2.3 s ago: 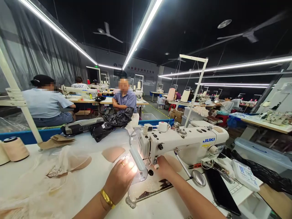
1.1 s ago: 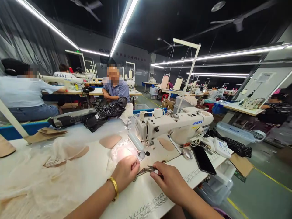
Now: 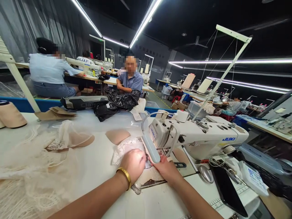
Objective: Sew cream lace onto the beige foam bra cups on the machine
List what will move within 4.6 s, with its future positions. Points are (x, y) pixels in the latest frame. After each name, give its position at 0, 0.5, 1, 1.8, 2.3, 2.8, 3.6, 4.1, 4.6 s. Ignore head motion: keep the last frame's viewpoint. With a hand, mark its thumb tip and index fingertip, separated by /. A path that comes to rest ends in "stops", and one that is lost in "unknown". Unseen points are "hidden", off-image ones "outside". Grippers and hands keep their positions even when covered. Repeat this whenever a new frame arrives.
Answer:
right hand: (150, 157)/(149, 159) (149, 157)/(150, 159) (149, 157)/(149, 158) (149, 158)/(150, 159) (149, 158)/(150, 159) (149, 158)/(149, 160) (149, 158)/(149, 159) (153, 160)/(152, 159) (173, 168)/(168, 168)

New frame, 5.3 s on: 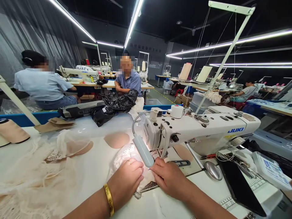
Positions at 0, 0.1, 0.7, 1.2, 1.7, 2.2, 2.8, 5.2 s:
beige foam bra cup with cream lace: (131, 164) (130, 164) (130, 163) (129, 164) (132, 164) (131, 162) (131, 163) outside
left hand: (141, 173)/(142, 179) (141, 173)/(142, 178) (140, 171)/(141, 179) (142, 173)/(143, 178) (141, 170)/(144, 175) (141, 167)/(142, 175) (143, 164)/(142, 172) (113, 216)/(116, 209)
right hand: (158, 169)/(154, 172) (164, 161)/(164, 167) (166, 159)/(168, 166) (148, 172)/(151, 173) (156, 169)/(153, 172) (153, 174)/(150, 177) (154, 171)/(148, 171) unknown

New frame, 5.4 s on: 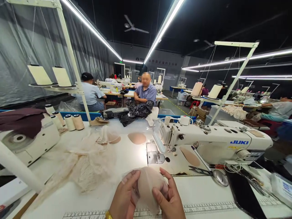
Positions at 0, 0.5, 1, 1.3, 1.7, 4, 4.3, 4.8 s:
beige foam bra cup with cream lace: (147, 187) (150, 185) (160, 184) (157, 175) (160, 171) (158, 164) (154, 159) (158, 161)
left hand: (142, 170)/(141, 170) (148, 170)/(149, 170) (156, 187)/(153, 185) (141, 176)/(151, 183) (145, 180)/(157, 182) (148, 166)/(152, 165) (153, 165)/(152, 162) (150, 174)/(157, 169)
right hand: (156, 186)/(159, 168) (156, 186)/(160, 167) (163, 177)/(158, 171) (165, 162)/(161, 166) (167, 163)/(161, 166) (171, 156)/(167, 157) (163, 165)/(160, 159) (170, 157)/(165, 160)

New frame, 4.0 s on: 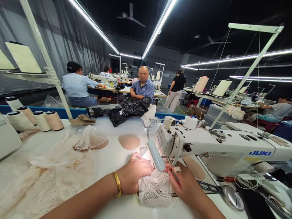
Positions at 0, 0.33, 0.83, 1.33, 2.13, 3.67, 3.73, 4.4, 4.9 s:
beige foam bra cup with cream lace: (153, 181) (148, 173) (154, 176) (153, 173) (152, 171) (147, 168) (148, 167) (145, 157) (143, 159)
left hand: (140, 183)/(145, 183) (146, 182)/(145, 177) (142, 198)/(151, 190) unknown
right hand: (170, 170)/(165, 172) (160, 183)/(156, 175) (169, 172)/(162, 174) (167, 175)/(159, 176) (168, 171)/(163, 173) (163, 185)/(161, 191) (163, 185)/(161, 191) (163, 173)/(156, 172) (163, 182)/(156, 180)

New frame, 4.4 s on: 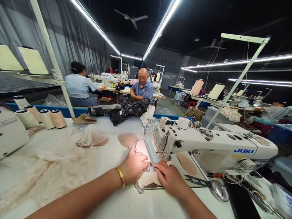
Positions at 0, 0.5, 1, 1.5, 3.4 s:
cream lace piece: hidden (48, 188) (52, 198) outside (120, 195)
left hand: (144, 166)/(146, 167) (73, 199)/(94, 178) (66, 190)/(66, 194) outside/(101, 216) (99, 140)/(99, 134)
right hand: (157, 168)/(151, 168) (157, 176)/(151, 175) (138, 207)/(133, 211) (117, 214)/(119, 191) (131, 179)/(131, 183)

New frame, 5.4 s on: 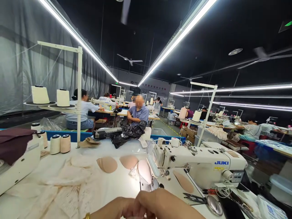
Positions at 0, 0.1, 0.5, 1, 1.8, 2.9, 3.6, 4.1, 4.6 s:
cream lace piece: hidden (136, 210) (137, 201) (143, 192) (143, 190) (137, 181) (132, 179) (129, 189) (129, 208)
beige foam bra cup: hidden (137, 216) (139, 210) (147, 197) (149, 197) (151, 190) (149, 186) (139, 194) (141, 215)
left hand: outside (135, 209)/(129, 207) (132, 206)/(132, 210) (145, 196)/(143, 203) (147, 197)/(149, 202) (152, 186)/(154, 190) (152, 183)/(152, 186) outside (131, 195)/(134, 195)
right hand: outside/(139, 216) (143, 202)/(141, 204) (145, 201)/(143, 205) (158, 197)/(151, 200) (160, 199)/(152, 202) (161, 190)/(155, 189) (162, 189)/(157, 190) (147, 188)/(147, 181) outside/(153, 199)

